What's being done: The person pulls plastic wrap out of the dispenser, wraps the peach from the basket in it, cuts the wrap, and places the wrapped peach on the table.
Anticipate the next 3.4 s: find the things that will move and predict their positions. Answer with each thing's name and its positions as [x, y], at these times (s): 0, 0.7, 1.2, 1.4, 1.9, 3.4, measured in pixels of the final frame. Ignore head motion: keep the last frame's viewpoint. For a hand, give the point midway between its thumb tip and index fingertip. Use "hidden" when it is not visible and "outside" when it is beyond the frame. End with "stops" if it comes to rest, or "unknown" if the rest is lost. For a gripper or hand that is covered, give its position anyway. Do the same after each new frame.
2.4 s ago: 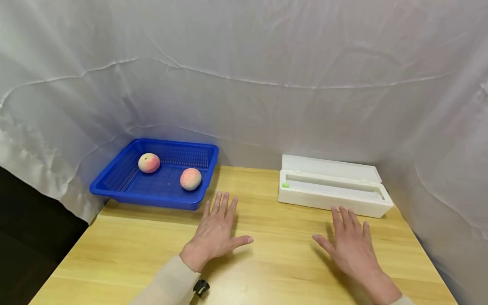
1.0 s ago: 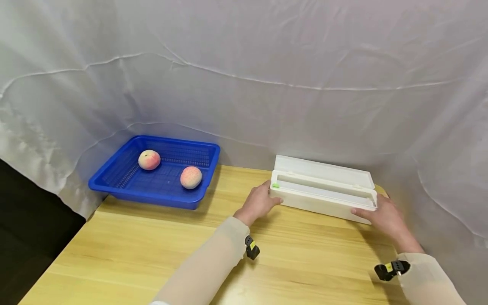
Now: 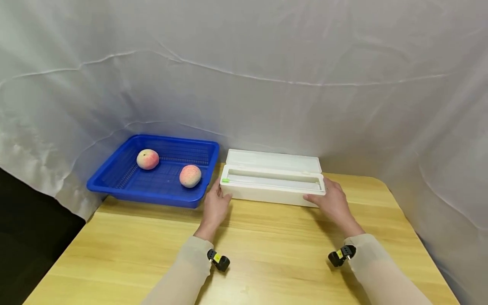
left hand: [226, 185] [223, 184] [227, 177] [225, 177] [234, 192] [239, 184]
right hand: [315, 185] [312, 183] [313, 183] [312, 183] [320, 179] [314, 174]

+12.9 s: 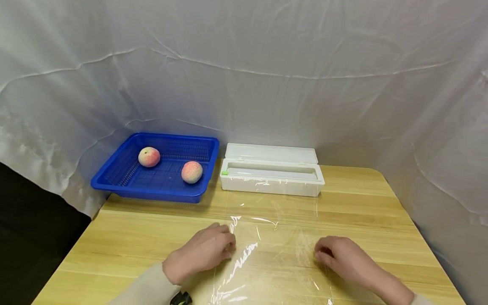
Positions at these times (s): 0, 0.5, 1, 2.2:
left hand: [232, 254] [237, 239] [239, 231] [197, 159]
right hand: [314, 258] [310, 240] [309, 232] [304, 232]

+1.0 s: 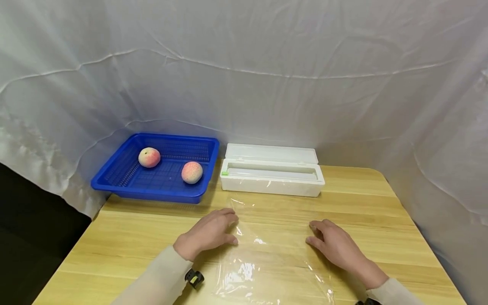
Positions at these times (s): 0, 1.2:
left hand: [239, 231] [197, 159]

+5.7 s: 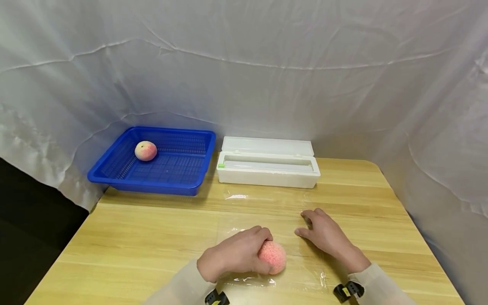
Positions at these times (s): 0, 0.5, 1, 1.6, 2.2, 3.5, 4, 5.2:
pink and yellow peach: [271, 258] [270, 258] [270, 258] [270, 258] [270, 258] [269, 241] [268, 235] [265, 223]
clear plastic wrap sheet: [270, 234] [270, 234] [270, 234] [269, 232] [269, 231] [269, 220] [270, 219] [268, 210]
left hand: [274, 257] [261, 259] [244, 287] [240, 276] [241, 272] [274, 240] [272, 228] [250, 204]
right hand: [301, 221] [302, 226] [295, 284] [294, 278] [292, 280] [295, 253] [316, 222] [267, 226]

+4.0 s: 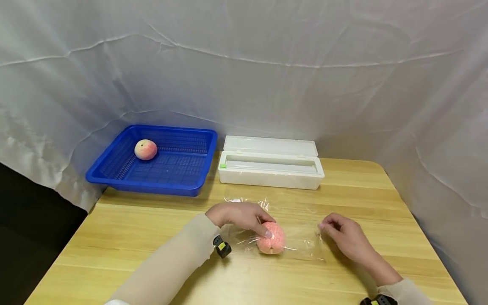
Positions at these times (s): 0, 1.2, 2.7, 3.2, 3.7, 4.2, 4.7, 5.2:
pink and yellow peach: [271, 238] [267, 226] [270, 213] [267, 208] [266, 204] [266, 198] [270, 197] [268, 191]
clear plastic wrap sheet: [273, 221] [270, 212] [271, 204] [271, 201] [268, 199] [267, 194] [269, 194] [268, 189]
left hand: [275, 231] [253, 206] [272, 211] [269, 206] [263, 200] [252, 183] [272, 197] [269, 189]
right hand: [320, 225] [270, 228] [275, 203] [273, 210] [269, 206] [269, 199] [270, 195] [272, 194]

